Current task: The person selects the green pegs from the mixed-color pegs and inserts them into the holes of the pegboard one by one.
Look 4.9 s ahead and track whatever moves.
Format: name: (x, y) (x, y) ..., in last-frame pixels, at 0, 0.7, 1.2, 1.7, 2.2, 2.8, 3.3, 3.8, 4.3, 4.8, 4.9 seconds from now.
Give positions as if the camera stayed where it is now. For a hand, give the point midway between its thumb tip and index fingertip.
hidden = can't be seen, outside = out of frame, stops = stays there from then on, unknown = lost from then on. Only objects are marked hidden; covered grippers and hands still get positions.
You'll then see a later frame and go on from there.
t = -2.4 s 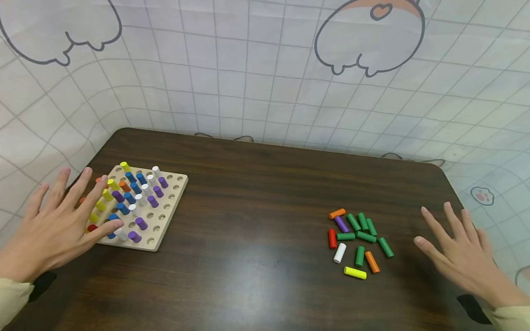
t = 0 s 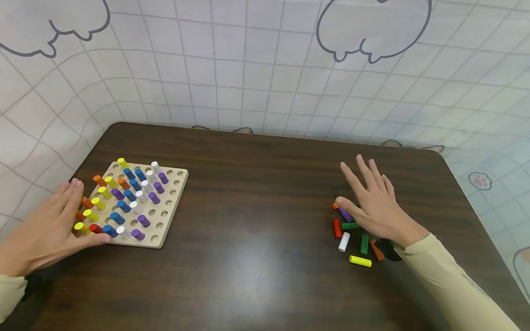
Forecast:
wooden pegboard with colored pegs: (132, 203) (132, 203) (136, 202) (136, 201) (145, 200) (160, 195) (171, 196) (183, 198) (196, 203) (209, 207) (212, 208)
left hand: (104, 207) (95, 209) (102, 213) (103, 214) (117, 210) unknown

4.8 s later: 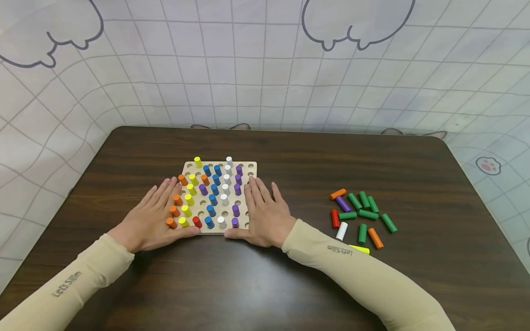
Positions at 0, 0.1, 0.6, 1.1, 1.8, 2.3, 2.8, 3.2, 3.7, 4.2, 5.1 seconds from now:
wooden pegboard with colored pegs: (217, 196) (219, 196) (228, 198) (236, 200) (246, 202) (255, 206) (261, 209) stops

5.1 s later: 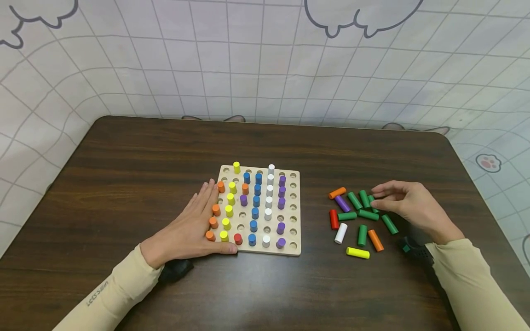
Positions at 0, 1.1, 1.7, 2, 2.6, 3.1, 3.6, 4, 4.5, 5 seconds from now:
green peg: (373, 203) (379, 202) (378, 199) (381, 196) (379, 189) (364, 184) (349, 174) (333, 166) (315, 154) (306, 151)
right hand: (365, 198) (370, 193) (370, 192) (373, 190) (374, 182) (358, 176) (345, 168) (330, 159) (315, 148) (306, 145)

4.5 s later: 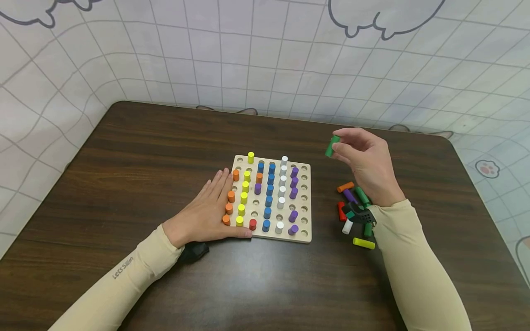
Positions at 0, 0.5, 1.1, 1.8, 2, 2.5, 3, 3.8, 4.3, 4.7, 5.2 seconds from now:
green peg: (332, 146) (324, 143) (319, 145) (311, 153) (311, 154) (310, 157) (307, 160) stops
right hand: (330, 142) (321, 138) (317, 141) (310, 149) (309, 151) (308, 155) (306, 158) (304, 161) (305, 160) (309, 154) (328, 150)

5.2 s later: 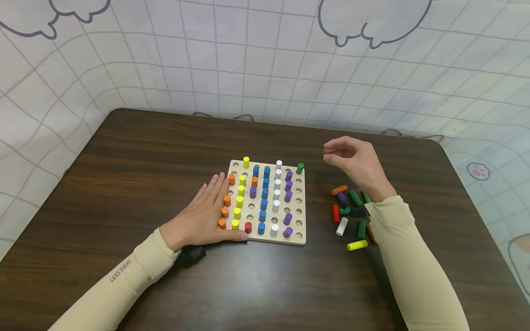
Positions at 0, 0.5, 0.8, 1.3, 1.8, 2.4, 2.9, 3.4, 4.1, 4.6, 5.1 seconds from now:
green peg: (388, 220) (388, 220) (388, 220) (388, 220) (388, 220) (387, 219) (389, 219) (391, 222) (394, 216) (392, 195) (381, 186)
right hand: (321, 154) (341, 160) (349, 167) (364, 184) (379, 199) (378, 210) (380, 211) (381, 216) (387, 209) (385, 191) (374, 182)

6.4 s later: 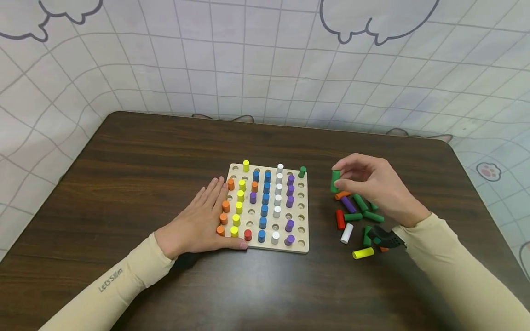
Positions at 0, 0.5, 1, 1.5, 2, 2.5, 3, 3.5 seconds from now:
green peg: (335, 181) (319, 178) (309, 183) (304, 184) stops
right hand: (330, 177) (315, 175) (307, 180) (303, 181) (303, 181) (303, 180) (303, 181) (315, 180)

